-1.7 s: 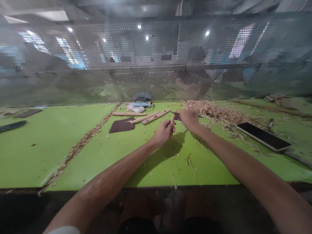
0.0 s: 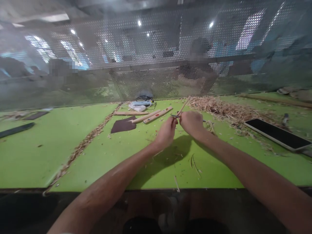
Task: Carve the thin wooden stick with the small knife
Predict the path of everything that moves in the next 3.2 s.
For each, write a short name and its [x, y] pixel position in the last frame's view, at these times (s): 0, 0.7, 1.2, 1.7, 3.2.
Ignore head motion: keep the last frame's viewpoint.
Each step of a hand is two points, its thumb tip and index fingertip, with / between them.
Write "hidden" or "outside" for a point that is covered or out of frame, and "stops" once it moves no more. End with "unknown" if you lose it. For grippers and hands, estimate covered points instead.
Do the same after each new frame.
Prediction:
right hand: [182, 116]/[182, 120] [181, 115]/[180, 120] [201, 107]/[203, 110] [179, 119]/[178, 120] unknown

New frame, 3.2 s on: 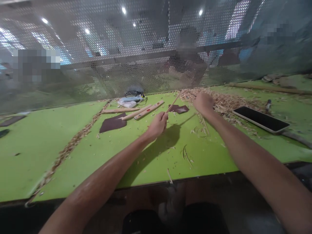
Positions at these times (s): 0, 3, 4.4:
small carving knife: hidden [177, 105] [170, 111]

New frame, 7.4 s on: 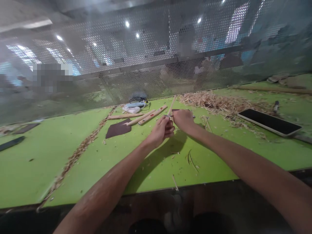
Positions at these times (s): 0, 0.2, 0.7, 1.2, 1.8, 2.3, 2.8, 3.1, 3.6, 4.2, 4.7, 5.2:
thin wooden stick: [171, 109] [171, 108] [175, 114] [178, 112] [172, 108] [171, 108] [176, 110] [174, 108] [173, 106] [175, 113] [173, 108] [172, 109]
small carving knife: [172, 116] [172, 115] [182, 109] [190, 104] [171, 117] [173, 117] [195, 98] [174, 112] [171, 116] [178, 108] [171, 114] [171, 116]
right hand: [174, 114]/[175, 119] [174, 114]/[174, 118] [186, 108]/[186, 111] [196, 106]/[195, 107] [174, 117]/[175, 121] [177, 116]/[176, 118] [195, 101]/[197, 103] [176, 113]/[178, 118] [175, 114]/[175, 118] [184, 108]/[183, 111] [176, 114]/[176, 117] [175, 114]/[175, 117]

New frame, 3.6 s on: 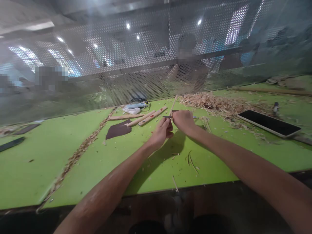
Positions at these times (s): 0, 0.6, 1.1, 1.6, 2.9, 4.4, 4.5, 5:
thin wooden stick: [173, 107] [175, 114] [173, 109] [172, 110] [173, 111] stops
small carving knife: [171, 117] [178, 109] [171, 115] stops
right hand: [175, 115]/[175, 119] [184, 109]/[183, 112] [175, 115]/[176, 118] stops

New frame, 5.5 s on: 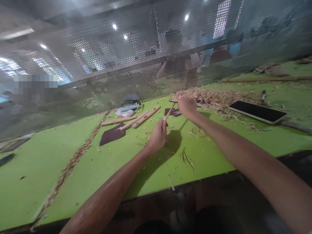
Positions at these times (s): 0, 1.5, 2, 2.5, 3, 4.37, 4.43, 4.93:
thin wooden stick: [169, 112] [170, 111] [163, 108] [162, 108] [165, 116] [162, 114] [162, 114] [166, 115]
small carving knife: [177, 101] hidden [164, 115] [162, 116] [168, 112] [162, 118] [162, 118] [170, 108]
left hand: [166, 120]/[166, 127] [167, 122]/[165, 129] [161, 119]/[156, 125] [161, 118]/[157, 125] [164, 119]/[160, 127] [159, 124]/[161, 127] [159, 124]/[162, 127] [162, 125]/[164, 128]

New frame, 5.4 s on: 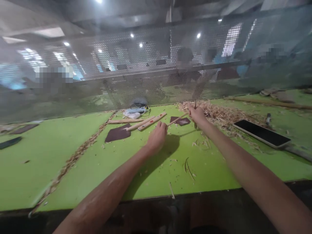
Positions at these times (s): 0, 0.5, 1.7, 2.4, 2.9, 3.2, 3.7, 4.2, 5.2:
thin wooden stick: [176, 120] [163, 120] [171, 122] [170, 117] [174, 121] [172, 122] [170, 120] [173, 122] [169, 123]
small carving knife: [195, 113] [181, 120] [185, 116] [172, 121] [179, 113] [178, 115] [172, 122] [185, 111] [177, 117]
left hand: [167, 127]/[167, 131] [159, 119]/[160, 117] [169, 128]/[170, 131] [172, 122]/[168, 129] [175, 126]/[172, 133] [172, 129]/[175, 128] [172, 127]/[173, 128] [174, 127]/[175, 129] [172, 125]/[172, 128]
right hand: [187, 104]/[187, 113] [168, 122]/[176, 126] [171, 116]/[179, 121] [173, 117]/[174, 120] [178, 112]/[179, 115] [178, 115]/[178, 118] [175, 119]/[175, 121] [187, 114]/[185, 115] [179, 117]/[179, 120]

